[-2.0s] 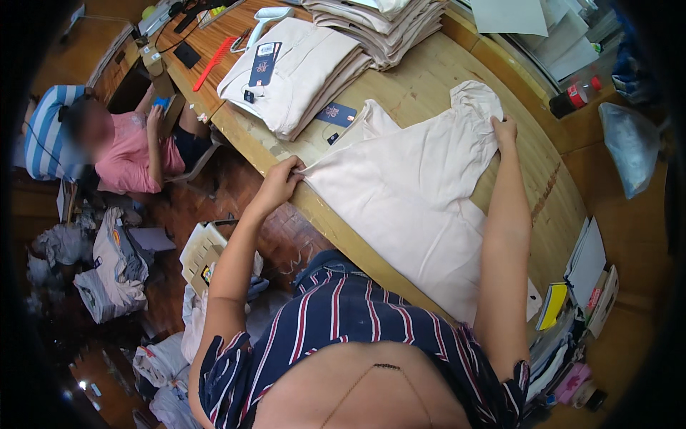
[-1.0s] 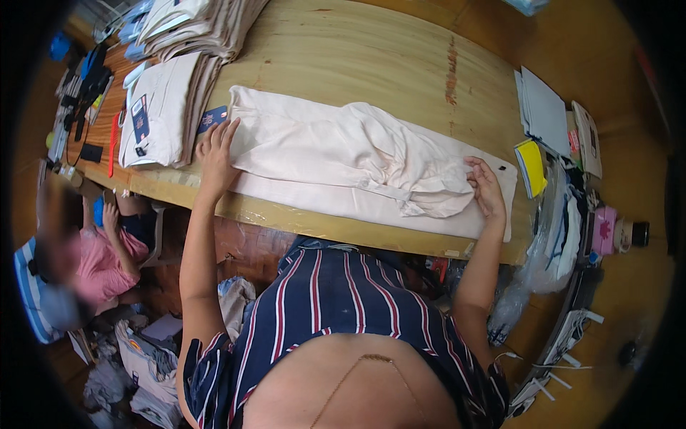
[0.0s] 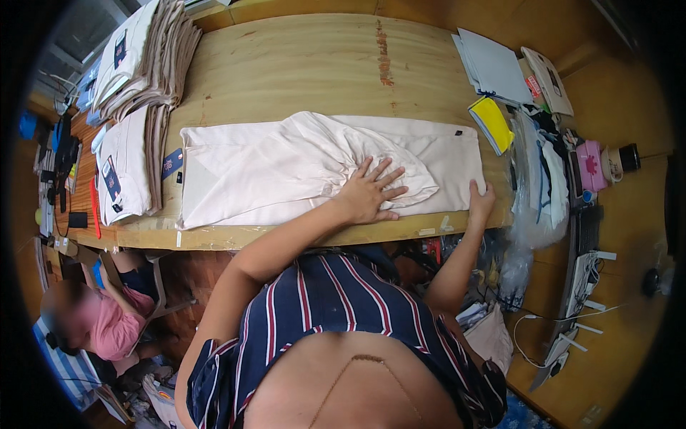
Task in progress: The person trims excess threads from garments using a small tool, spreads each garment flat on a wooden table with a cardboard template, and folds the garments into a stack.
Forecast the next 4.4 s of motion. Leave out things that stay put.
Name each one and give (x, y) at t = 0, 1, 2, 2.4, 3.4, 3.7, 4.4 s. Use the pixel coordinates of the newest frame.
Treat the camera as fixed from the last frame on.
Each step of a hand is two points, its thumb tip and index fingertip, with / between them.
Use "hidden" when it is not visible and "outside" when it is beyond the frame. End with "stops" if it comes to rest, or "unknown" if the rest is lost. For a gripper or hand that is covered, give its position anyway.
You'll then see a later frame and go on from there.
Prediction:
cream long-sleeved shirt with tag: (330, 172) (306, 168) (299, 171) (297, 177) (290, 185) (288, 169) (276, 168)
left hand: (397, 215)/(406, 183) (407, 130)/(405, 124) (404, 205)/(406, 184) (333, 190)/(328, 173) (225, 164)/(220, 165) (221, 143)/(213, 145) (304, 206)/(294, 175)
right hand: (470, 179)/(479, 178) (420, 155)/(422, 149) (424, 155)/(404, 141) (421, 110)/(415, 102) (290, 108)/(293, 101) (298, 97)/(302, 90) (344, 185)/(345, 180)

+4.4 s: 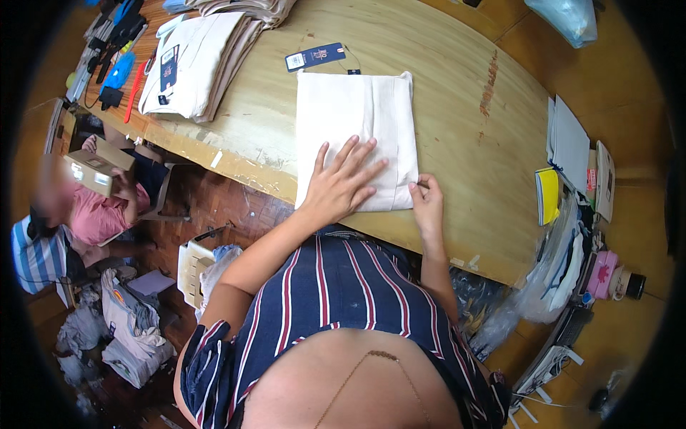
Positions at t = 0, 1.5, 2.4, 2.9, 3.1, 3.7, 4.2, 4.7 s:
cream long-sleeved shirt with tag: (356, 137) (379, 100) (364, 143) (362, 146) (367, 143) (341, 143) (184, 60) (201, 67)
left hand: (370, 188)/(378, 155) (344, 40)/(331, 26) (348, 189)/(353, 163) (328, 212)/(329, 192) (303, 169)/(279, 148) (289, 171)/(276, 166) (138, 95)/(125, 89) (197, 40)/(191, 18)
right hand: (409, 185)/(411, 180) (450, 60)/(457, 53) (383, 137)/(366, 127) (389, 109)/(383, 101) (437, 142)/(438, 140) (384, 174)/(375, 154) (198, 82)/(207, 64) (218, 96)/(242, 74)

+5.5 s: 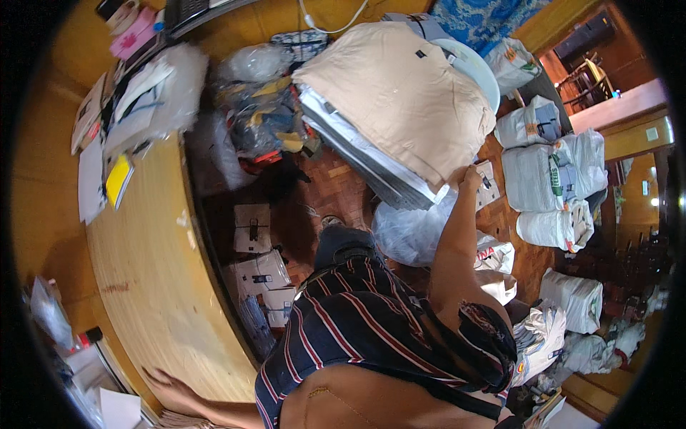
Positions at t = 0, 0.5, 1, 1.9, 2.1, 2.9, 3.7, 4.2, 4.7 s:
cream long-sleeved shirt with tag: (402, 102) (400, 105) (385, 72) (188, 378) (224, 418) (171, 334) (189, 318) (177, 330) (170, 341)
left hand: (154, 371)/(141, 370) (171, 261)/(153, 251) (254, 207)/(220, 178) outside outside unknown
right hand: (467, 164)/(465, 169) (470, 167)/(464, 167) (344, 123)/(335, 122) (218, 181)/(193, 187) (210, 152)/(188, 158) (48, 204)/(39, 202) (179, 335)/(173, 340) (211, 361)/(208, 368) (201, 372)/(197, 376)

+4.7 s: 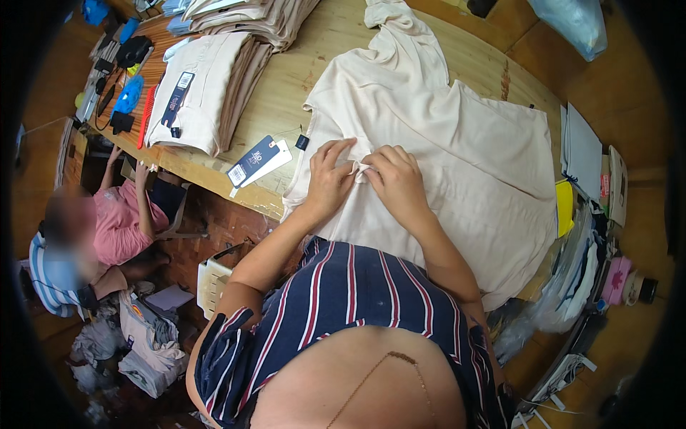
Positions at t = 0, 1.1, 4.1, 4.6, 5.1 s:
cream long-sleeved shirt with tag: (429, 166) (426, 166) (408, 134) (445, 127) outside
left hand: (353, 173)/(354, 167) (321, 151)/(318, 141) (284, 203)/(283, 183) outside unknown
right hand: (370, 173)/(369, 163) (376, 169)/(378, 160) (528, 263)/(528, 255) (638, 175)/(636, 167) (660, 263)/(663, 254)

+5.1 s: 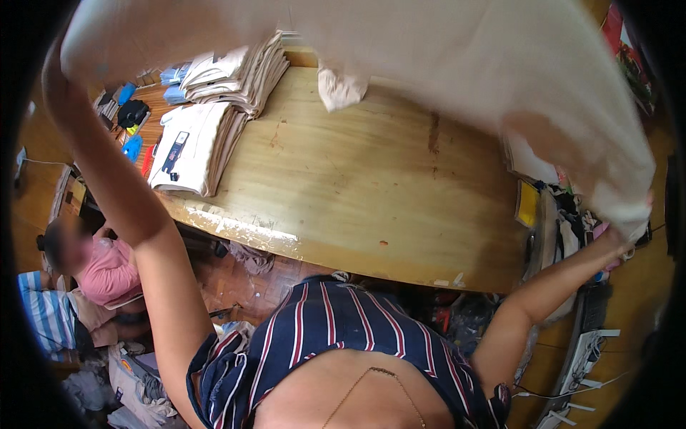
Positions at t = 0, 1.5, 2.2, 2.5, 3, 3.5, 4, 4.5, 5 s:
cream long-sleeved shirt with tag: (397, 48) (375, 205) (368, 210) (368, 210) (368, 210) (371, 196) (369, 194) (364, 187) (364, 187)
cardboard template sheet: (527, 145) (527, 145) (528, 147) (548, 137) (419, 148) (425, 116) (420, 130) (330, 206) (309, 193)
right hand: (635, 190)/(634, 182) (465, 173)/(476, 159) (516, 169)/(522, 160) (555, 167)/(558, 168) (423, 192)/(429, 167) (430, 174)/(441, 160) (429, 173)/(437, 162) (394, 185)/(390, 173) (351, 155)/(346, 152)

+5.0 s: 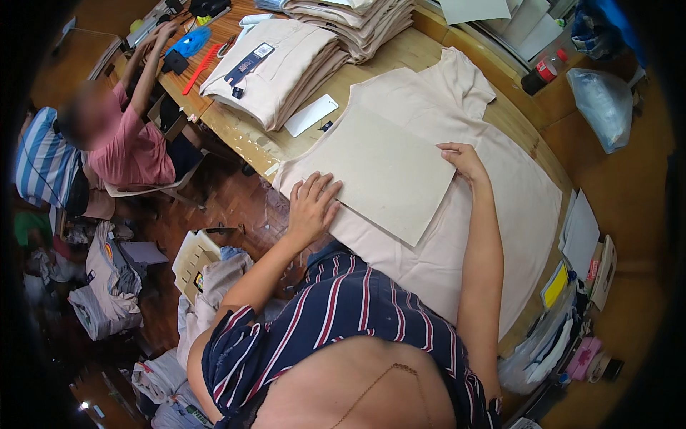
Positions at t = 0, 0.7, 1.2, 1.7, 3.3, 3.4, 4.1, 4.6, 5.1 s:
cream long-sleeved shirt with tag: (439, 204) (439, 204) (447, 197) (452, 191) (414, 210) (416, 211) (425, 226) (426, 230) (438, 221)
cardboard template sheet: (384, 174) (375, 171) (370, 199) stops
left hand: (337, 205)/(338, 182) (331, 201)/(327, 173) (389, 82)/(387, 76) (400, 59)/(403, 50) (321, 188)/(328, 166) (320, 188)/(328, 164) (358, 147)/(372, 118) (361, 153)/(364, 126) (315, 137)/(309, 117)
right hand: (441, 155)/(436, 149) (435, 160)/(432, 152) (552, 203)/(556, 212) (581, 235)/(590, 231) (506, 172)/(500, 150) (511, 201)/(506, 174) (499, 255)/(499, 249) (502, 276)/(517, 272) (523, 297)/(535, 288)

